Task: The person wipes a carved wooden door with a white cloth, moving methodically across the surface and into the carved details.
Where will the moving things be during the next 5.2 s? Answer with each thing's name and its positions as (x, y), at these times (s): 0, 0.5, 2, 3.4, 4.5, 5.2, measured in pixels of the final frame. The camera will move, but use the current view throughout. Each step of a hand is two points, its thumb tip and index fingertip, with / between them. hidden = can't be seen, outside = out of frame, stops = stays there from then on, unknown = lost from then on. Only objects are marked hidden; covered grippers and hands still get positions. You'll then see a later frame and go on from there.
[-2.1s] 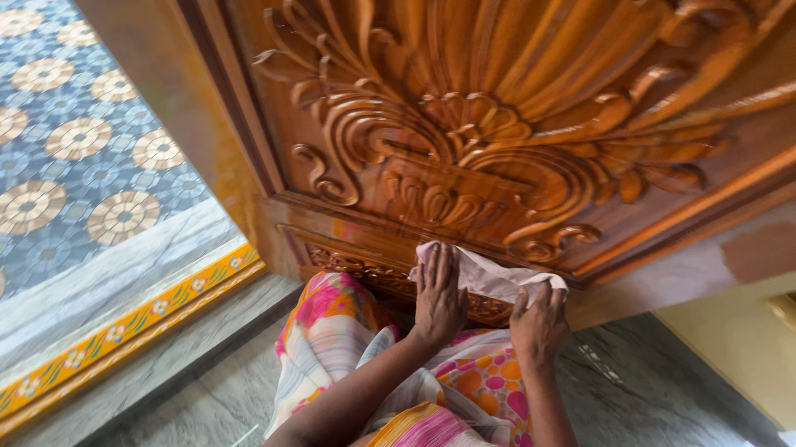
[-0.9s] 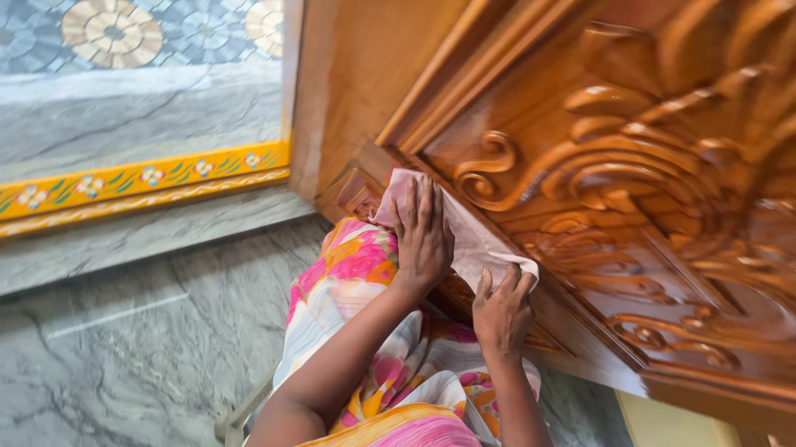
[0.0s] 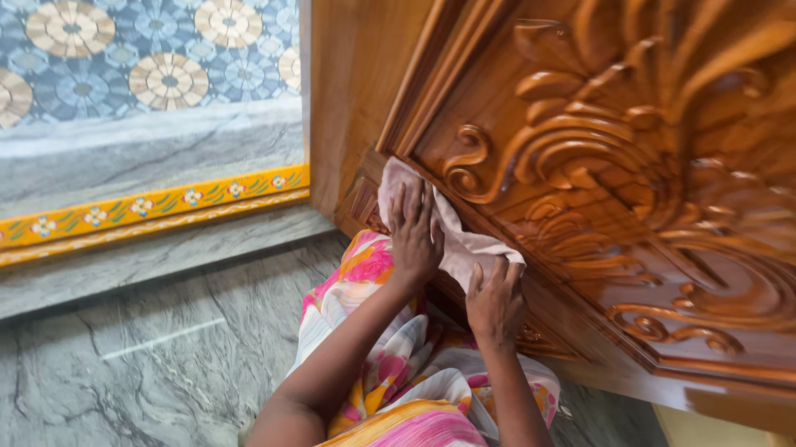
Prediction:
pale pinkish-white cloth: (454, 236) (563, 309) (411, 213) (553, 308) (413, 206) (548, 301)
left hand: (436, 221)/(429, 184) (531, 309)/(551, 274) (385, 205)/(389, 160) (522, 310)/(532, 269) (393, 187)/(381, 156) (535, 305)/(536, 273)
right hand: (475, 267)/(496, 261) (590, 338)/(616, 338) (435, 246)/(462, 235) (579, 332)/(604, 335) (427, 230)/(450, 220) (558, 319)/(585, 314)

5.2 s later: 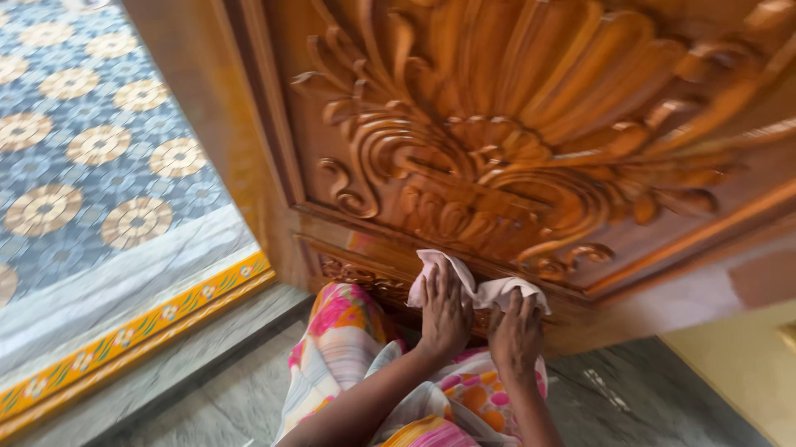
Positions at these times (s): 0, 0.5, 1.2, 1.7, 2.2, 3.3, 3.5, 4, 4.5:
pale pinkish-white cloth: (479, 292) (515, 303) (341, 260) (341, 262) (450, 289) (411, 277) (374, 267) (349, 262) (462, 287)
left hand: (469, 300)/(457, 271) (491, 321)/(484, 280) (321, 253)/(291, 235) (316, 250)/(291, 232) (440, 297)/(414, 273) (402, 278)/(375, 253) (362, 266)/(332, 245) (330, 259)/(305, 238) (448, 287)/(431, 259)
right hand: (496, 304)/(516, 290) (537, 316)/(566, 302) (374, 290)/(379, 281) (370, 293)/(375, 263) (475, 315)/(489, 293) (431, 300)/(439, 283) (396, 293)/(403, 276) (373, 288)/(379, 269) (481, 298)/(491, 286)

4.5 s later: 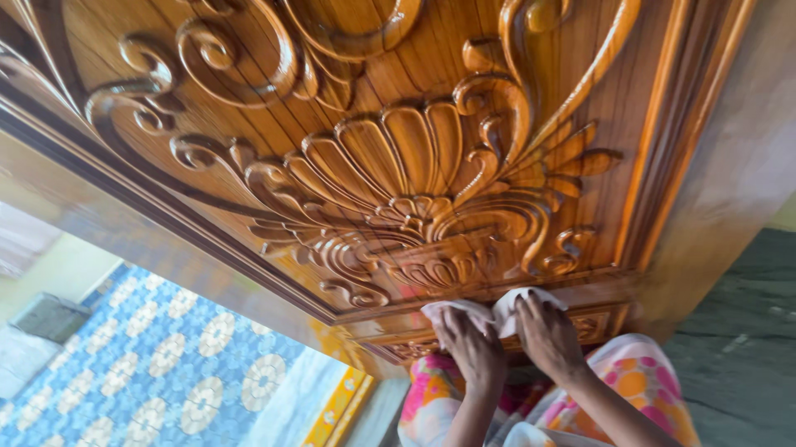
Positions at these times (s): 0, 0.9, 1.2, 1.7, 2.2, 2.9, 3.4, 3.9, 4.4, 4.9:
pale pinkish-white cloth: (495, 315) (505, 309) (447, 321) (408, 335) (491, 312) (553, 300) (446, 315) (393, 323) (461, 303) (554, 291)
left hand: (484, 323)/(454, 306) (488, 326)/(454, 305) (427, 329)/(393, 319) (382, 337)/(351, 331) (469, 317)/(432, 305) (529, 322)/(497, 294) (423, 324)/(394, 315) (375, 335)/(345, 325) (443, 309)/(412, 298) (541, 314)/(506, 287)
right hand: (518, 317)/(521, 300) (539, 307)/(551, 294) (476, 322)/(488, 310) (441, 344)/(438, 320) (537, 317)/(538, 304) (592, 301)/(601, 283) (487, 320)/(493, 300) (431, 334)/(428, 309) (503, 308)/(503, 288) (594, 282)/(599, 267)

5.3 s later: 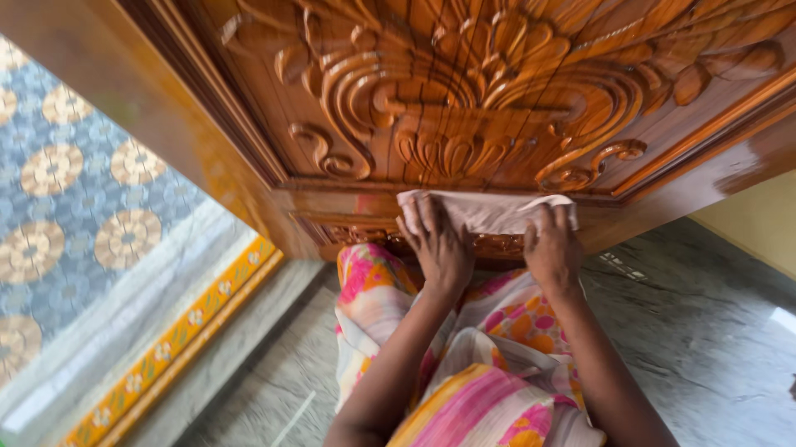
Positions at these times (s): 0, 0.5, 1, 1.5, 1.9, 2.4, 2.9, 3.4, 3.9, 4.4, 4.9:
pale pinkish-white cloth: (488, 212) (372, 211) (388, 215) (520, 225) (547, 230) (459, 218) (372, 218) (407, 219) (524, 211) (541, 216) (467, 216)
left hand: (464, 224)/(434, 199) (344, 214)/(312, 192) (373, 218)/(343, 195) (511, 241)/(493, 202) (532, 244)/(523, 206) (430, 227)/(404, 201) (343, 221)/(308, 202) (379, 222)/(345, 202) (494, 219)/(467, 192) (517, 232)/(498, 196) (435, 224)/(409, 195)
right hand: (530, 223)/(543, 209) (413, 233)/(419, 223) (430, 232)/(436, 209) (543, 227)/(544, 212) (570, 221)/(577, 207) (499, 218)/(505, 206) (411, 234)/(422, 219) (444, 239)/(454, 214) (565, 214)/(572, 203) (575, 215)/(587, 205) (501, 220)/(512, 208)

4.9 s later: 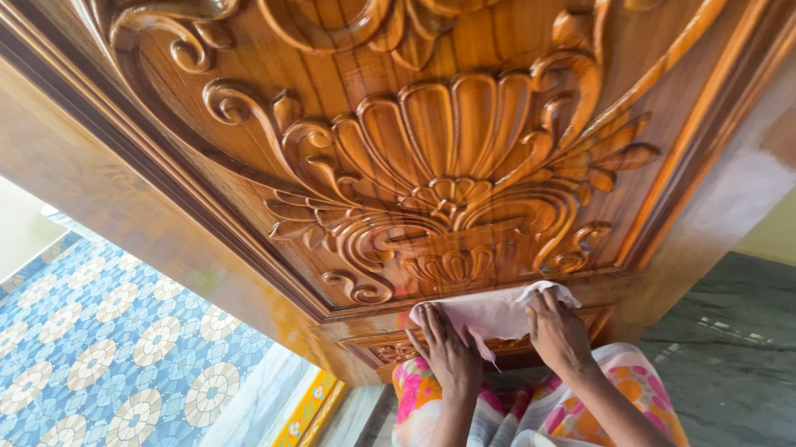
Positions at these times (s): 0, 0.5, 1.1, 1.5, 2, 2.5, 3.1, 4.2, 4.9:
pale pinkish-white cloth: (493, 312) (404, 332) (442, 318) (530, 303) (574, 301) (508, 297) (405, 324) (539, 314) (525, 307)
left hand: (463, 326)/(431, 303) (373, 340)/(344, 326) (414, 328)/(384, 313) (497, 314)/(467, 293) (554, 317)/(528, 283) (480, 314)/(451, 290) (380, 329)/(349, 315) (520, 318)/(492, 293) (495, 327)/(469, 296)
right hand: (528, 310)/(537, 295) (442, 339)/(450, 329) (483, 327)/(487, 304) (572, 297)/(578, 282) (603, 291)/(608, 273) (550, 293)/(555, 278) (444, 327)/(449, 309) (568, 293)/(573, 283) (566, 298)/(575, 286)

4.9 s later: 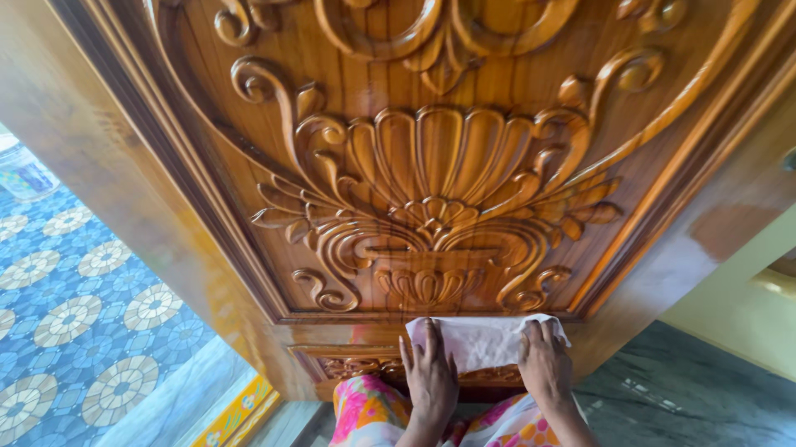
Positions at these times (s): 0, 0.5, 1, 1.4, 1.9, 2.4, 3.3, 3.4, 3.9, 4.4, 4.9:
pale pinkish-white cloth: (483, 340) (376, 346) (364, 349) (411, 338) (520, 338) (492, 337) (349, 331) (352, 334) (443, 341) (523, 335) (442, 331)
left hand: (452, 357)/(431, 323) (347, 344)/(320, 322) (335, 345)/(303, 327) (384, 337)/(354, 313) (518, 346)/(501, 305) (472, 354)/(449, 316) (336, 333)/(307, 316) (338, 334)/(310, 319) (424, 338)/(397, 311) (490, 337)/(468, 298) (425, 340)/(391, 309)
right hand: (520, 337)/(529, 326) (408, 343)/(417, 333) (406, 351)/(406, 337) (456, 347)/(457, 330) (546, 328)/(554, 315) (520, 334)/(530, 318) (376, 343)/(377, 317) (383, 344)/(382, 320) (472, 337)/(475, 325) (531, 338)/(547, 315) (469, 336)/(477, 318)

